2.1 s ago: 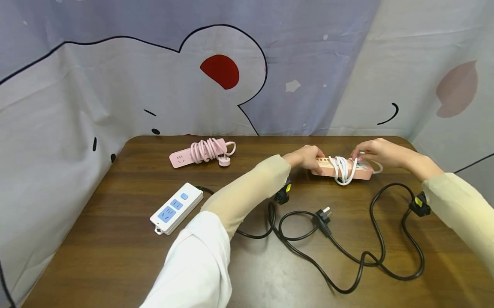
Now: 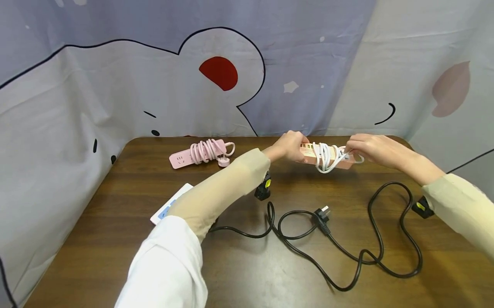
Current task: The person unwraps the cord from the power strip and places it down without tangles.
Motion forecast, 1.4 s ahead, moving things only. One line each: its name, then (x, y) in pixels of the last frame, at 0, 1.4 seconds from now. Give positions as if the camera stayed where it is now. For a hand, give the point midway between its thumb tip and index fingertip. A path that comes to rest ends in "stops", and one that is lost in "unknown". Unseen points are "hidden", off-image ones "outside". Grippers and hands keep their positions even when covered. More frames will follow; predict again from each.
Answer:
peach power strip with white cord: (326, 156) (323, 145)
right hand: (349, 153) (359, 160)

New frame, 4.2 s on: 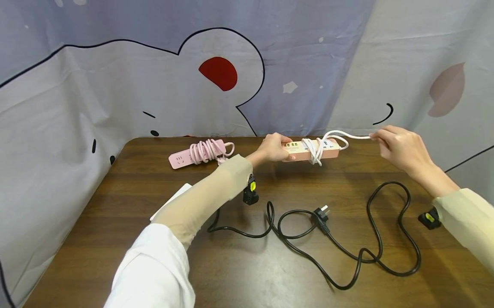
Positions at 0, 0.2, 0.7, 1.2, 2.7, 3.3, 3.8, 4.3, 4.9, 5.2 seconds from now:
right hand: (374, 138) (376, 141) (372, 152) (374, 162) (368, 168) (363, 173) (352, 159) (330, 157) (328, 157) (331, 154)

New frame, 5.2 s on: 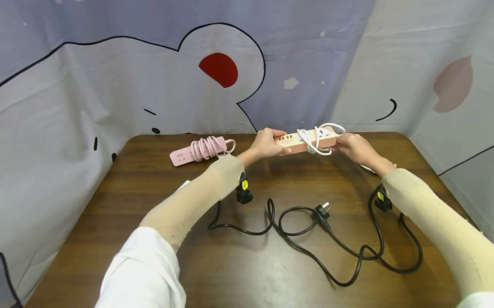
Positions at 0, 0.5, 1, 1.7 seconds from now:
right hand: (332, 149) (334, 142) (341, 136) (347, 131)

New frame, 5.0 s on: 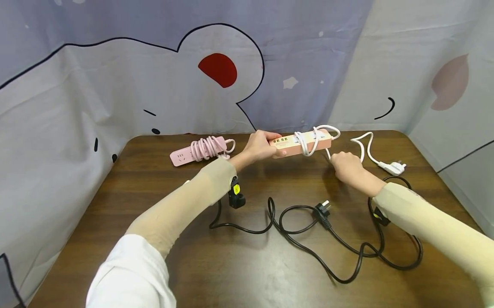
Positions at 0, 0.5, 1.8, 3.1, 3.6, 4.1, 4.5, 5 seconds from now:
peach power strip with white cord: (301, 143) (298, 144) (292, 141) (294, 143) (295, 142) (294, 143) (294, 147) (289, 151)
left hand: (283, 145) (280, 146) (275, 145) (277, 145) (278, 145) (277, 147) (276, 150) (273, 152)
right hand: (338, 166) (338, 156) (363, 140) (348, 152) (321, 151) (318, 154) (326, 145) (330, 137)

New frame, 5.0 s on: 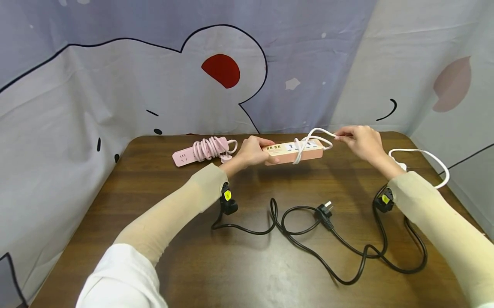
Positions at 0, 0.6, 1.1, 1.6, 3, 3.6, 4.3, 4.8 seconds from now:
peach power strip with white cord: (292, 151) (290, 145) (290, 141) (291, 139) (299, 149) (297, 156) (296, 142) (293, 139)
left hand: (276, 152) (273, 148) (274, 143) (275, 143) (280, 151) (280, 155) (278, 144) (275, 142)
right hand: (333, 137) (344, 144) (348, 147) (333, 145) (327, 138) (338, 125) (356, 139) (350, 151)

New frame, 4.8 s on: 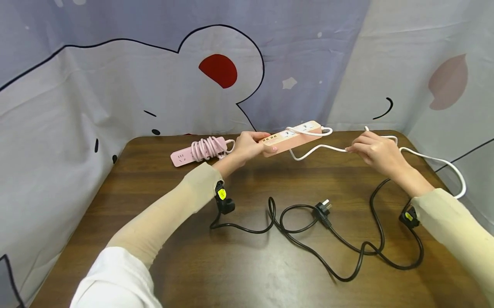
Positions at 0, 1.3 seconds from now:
right hand: (347, 150) (311, 161)

